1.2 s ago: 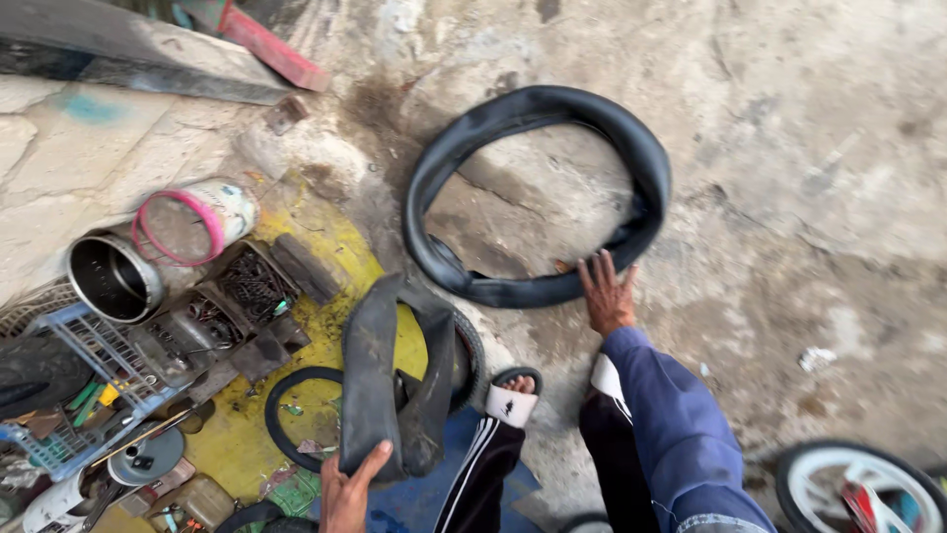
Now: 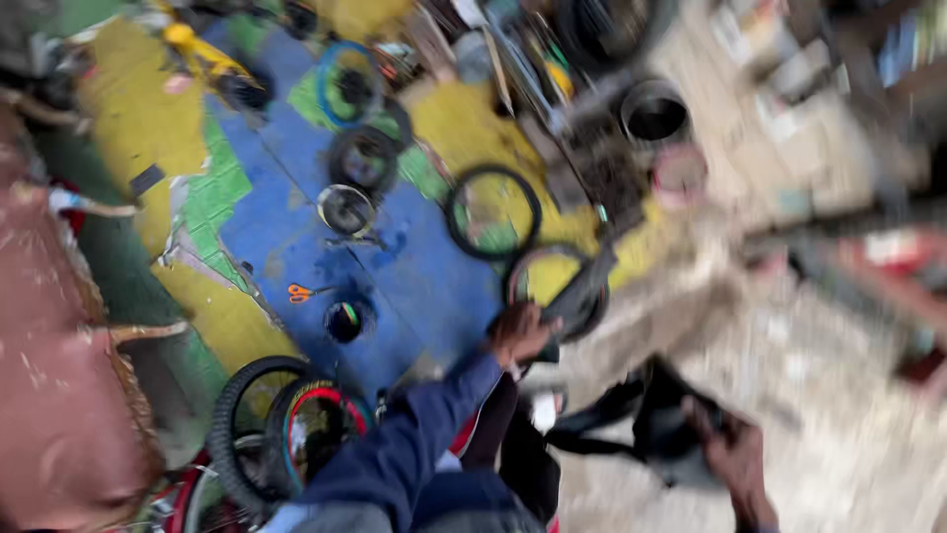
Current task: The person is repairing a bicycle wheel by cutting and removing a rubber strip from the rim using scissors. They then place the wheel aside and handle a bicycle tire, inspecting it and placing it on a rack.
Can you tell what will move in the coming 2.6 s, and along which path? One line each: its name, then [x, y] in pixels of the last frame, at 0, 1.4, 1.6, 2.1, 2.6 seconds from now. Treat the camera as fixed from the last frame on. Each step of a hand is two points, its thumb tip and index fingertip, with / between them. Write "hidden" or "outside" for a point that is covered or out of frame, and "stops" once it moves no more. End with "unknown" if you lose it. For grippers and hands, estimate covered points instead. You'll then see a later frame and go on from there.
dusty folded gray-black inner tube: [570, 303] [129, 277] [55, 265] outside [18, 384]
glossy black inner tube: [658, 426] [110, 135] outside outside outside
left hand: [570, 317]/[546, 309] [111, 264]/[131, 278] [29, 253]/[59, 263] outside [2, 365]/[44, 361]
right hand: [689, 406]/[694, 404] [47, 97]/[73, 92] outside outside outside

